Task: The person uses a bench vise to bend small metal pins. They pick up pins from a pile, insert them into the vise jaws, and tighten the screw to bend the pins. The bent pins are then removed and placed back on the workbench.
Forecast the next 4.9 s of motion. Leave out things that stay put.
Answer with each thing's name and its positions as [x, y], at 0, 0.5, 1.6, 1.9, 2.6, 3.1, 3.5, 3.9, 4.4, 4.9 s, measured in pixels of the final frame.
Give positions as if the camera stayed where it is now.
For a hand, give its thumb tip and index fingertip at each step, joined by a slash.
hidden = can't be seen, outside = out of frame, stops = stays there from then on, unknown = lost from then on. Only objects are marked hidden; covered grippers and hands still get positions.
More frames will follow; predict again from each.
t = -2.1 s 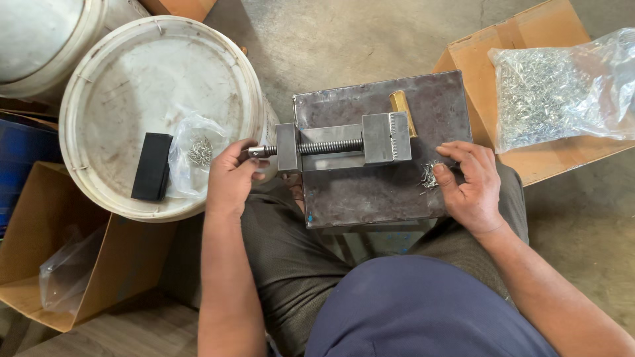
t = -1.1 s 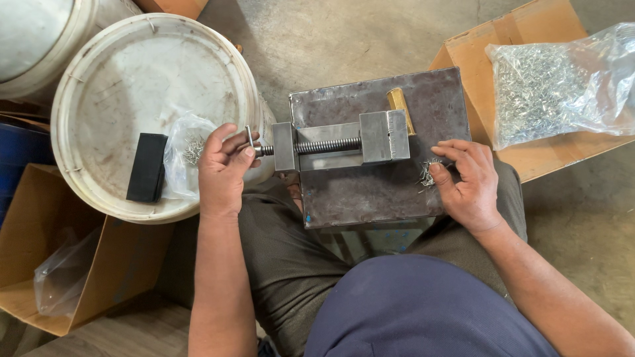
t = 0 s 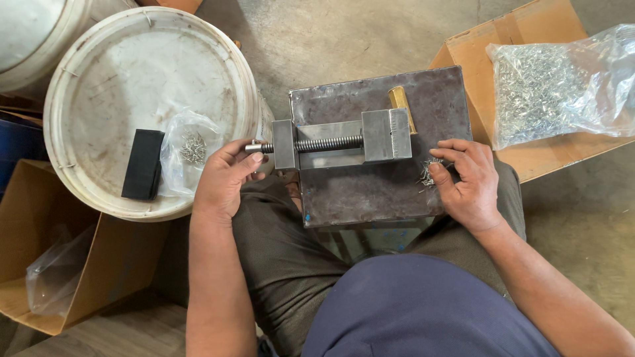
steel vise screw handle: [251, 148] [254, 150] [271, 146] [270, 145] hidden hidden [249, 146] stops
brass bar: [402, 109] [402, 109] [402, 109] [402, 109] [402, 109] [402, 109] [417, 120] [414, 119] [426, 110] [412, 106]
left hand: [258, 156]/[259, 142] [260, 156]/[264, 145] [259, 118]/[256, 143] [250, 117]/[248, 139] [266, 114]/[261, 131] [262, 122]/[260, 134] [301, 123]/[276, 116] [440, 172]/[398, 102] [426, 158]/[370, 103] [422, 154]/[368, 103]
right hand: [430, 165]/[436, 152] [413, 125]/[415, 105] [386, 92]/[385, 103] [382, 89]/[382, 97] [385, 91]/[394, 103] [386, 86]/[394, 95] [426, 90]/[438, 89] [404, 108]/[420, 94] [463, 49]/[431, 87] [428, 75]/[418, 115]

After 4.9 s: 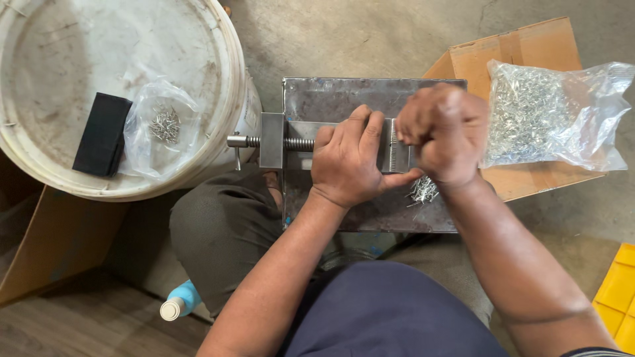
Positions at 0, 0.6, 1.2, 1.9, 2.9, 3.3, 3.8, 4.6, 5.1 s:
brass bar: [422, 124] [430, 113] [433, 102] [419, 162] [422, 145] [421, 113] [434, 113] [397, 105] [392, 99]
left hand: [422, 175]/[375, 112] [424, 176]/[376, 115] [426, 176]/[378, 114] [418, 173]/[374, 113] [420, 175]/[380, 116] [426, 180]/[384, 130] [426, 185]/[388, 132] [408, 153]/[401, 118] [437, 133]/[440, 81]
right hand: [458, 99]/[431, 136] [469, 85]/[433, 122] [472, 67]/[432, 104] [455, 148]/[434, 172] [457, 125]/[430, 155] [457, 83]/[426, 119] [501, 72]/[462, 87] [400, 103]/[404, 93] [401, 95]/[402, 90]

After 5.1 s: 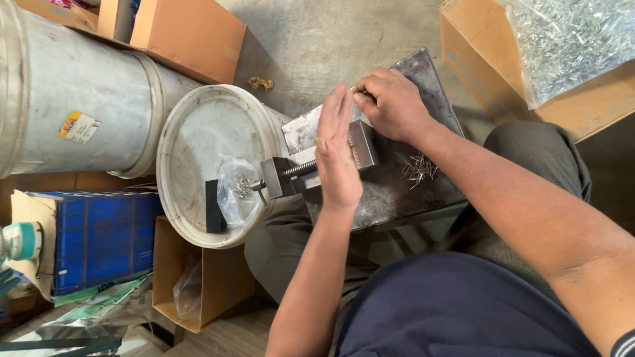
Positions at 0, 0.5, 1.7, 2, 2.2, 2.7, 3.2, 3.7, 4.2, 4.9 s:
steel vise screw handle: [257, 185] [257, 185] [257, 185] [257, 185] [257, 185] [257, 185] [257, 185] [257, 185] [273, 186] [279, 181]
brass bar: [365, 99] [364, 99] [354, 120] [346, 136] [341, 128] [344, 118] [344, 104] [389, 111] [364, 97] [364, 97]
left hand: [318, 145]/[335, 92] [318, 141]/[331, 92] [270, 149]/[296, 103] [269, 153]/[294, 103] [269, 152]/[293, 103] [278, 146]/[297, 101] [283, 148]/[300, 102] [299, 145]/[305, 104] [262, 181]/[278, 179] [279, 169]/[293, 175]
right hand: [358, 99]/[359, 92] [357, 101]/[361, 96] [343, 140]/[337, 98] [337, 155]/[324, 123] [332, 146]/[320, 119] [333, 133]/[330, 106] [332, 119]/[333, 92] [369, 108]/[374, 91] [323, 160]/[337, 118] [328, 159]/[350, 119]

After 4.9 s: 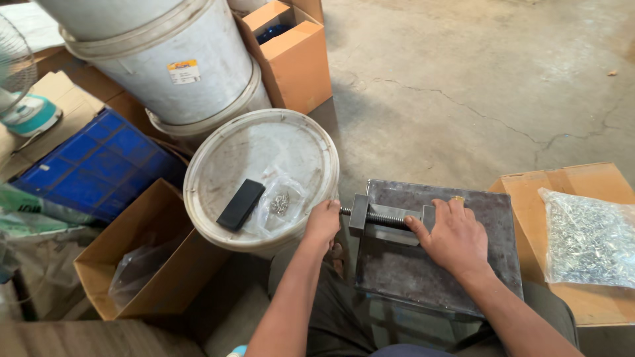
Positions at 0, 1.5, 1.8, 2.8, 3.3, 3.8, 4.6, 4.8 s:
steel vise screw handle: [341, 210] [292, 197] [292, 197] [292, 197] [292, 197] [292, 197] [323, 196] [319, 197]
batch of small metal pins: [436, 226] [436, 226] [436, 226] [404, 247] [315, 221] [301, 210] [280, 194] [280, 194]
left hand: [336, 200]/[340, 213] [325, 229]/[321, 224] [364, 256]/[374, 255] [397, 231]/[415, 233] [310, 205]/[320, 211] [269, 186]/[271, 195] [307, 206]/[312, 196] [308, 214]/[310, 195]
right hand: [409, 220]/[438, 202] [437, 212]/[441, 199] [448, 213]/[441, 197] [451, 242]/[448, 231] [506, 251]/[506, 244] [464, 249]/[470, 243] [462, 267]/[463, 259] [469, 265]/[469, 256]

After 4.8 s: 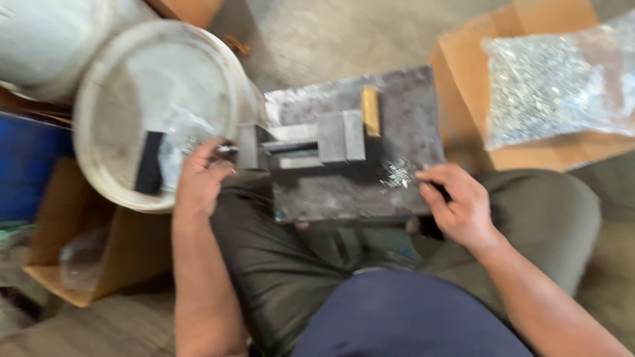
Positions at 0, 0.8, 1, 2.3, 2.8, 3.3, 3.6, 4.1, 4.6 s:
steel vise screw handle: [222, 150] [235, 147] stops
small bunch of silver pins: [399, 176] [399, 176] [409, 173] [388, 187] [377, 197] [390, 190] [388, 182] stops
single metal pin: hidden hidden hidden hidden hidden [399, 178] [409, 163] [386, 142] [364, 123]
left hand: [234, 164]/[231, 140] [241, 155]/[237, 128] [238, 161]/[228, 133] [374, 167]/[392, 167] [365, 169]/[383, 177] [385, 173]/[391, 186] [379, 167]/[384, 182] stops
right hand: [424, 186]/[424, 176] [404, 188]/[415, 161] [404, 181]/[409, 169] [381, 183]/[379, 173] [402, 169]/[401, 165] [395, 179]/[397, 172] [409, 167]/[409, 161] [384, 143]/[383, 135] [361, 125]/[354, 112]

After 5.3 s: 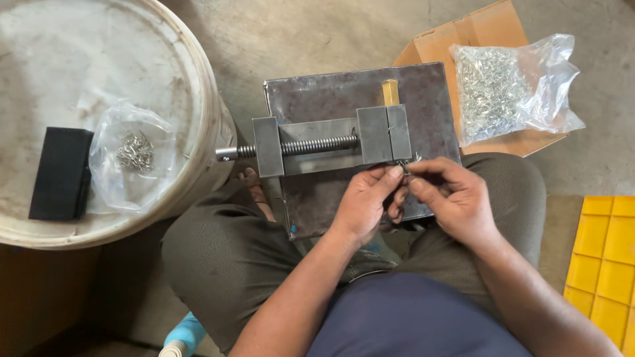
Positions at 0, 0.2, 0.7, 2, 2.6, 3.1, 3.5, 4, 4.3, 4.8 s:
steel vise screw handle: [226, 155] [226, 155] [226, 155] [210, 154] [211, 151] [211, 149] [210, 150] [206, 153] [213, 157] [219, 156]
small bunch of silver pins: [400, 178] [401, 176] [297, 199] hidden hidden hidden hidden hidden hidden hidden
left hand: [395, 170]/[404, 184] [399, 172]/[404, 191] [280, 171]/[295, 200] [205, 134]/[210, 142] [211, 143]/[209, 132] [217, 146]/[209, 139] [222, 137]/[212, 135] [227, 129]/[214, 132] [227, 144]/[219, 152] [220, 164]/[213, 165]
right hand: [417, 183]/[413, 170] [414, 182]/[411, 174] [457, 159]/[461, 154] [442, 187]/[440, 181] [442, 191]/[438, 184] [441, 192]/[438, 184] [441, 191]/[438, 184] [440, 189]/[437, 182] [440, 187]/[437, 179] [439, 185]/[435, 177]

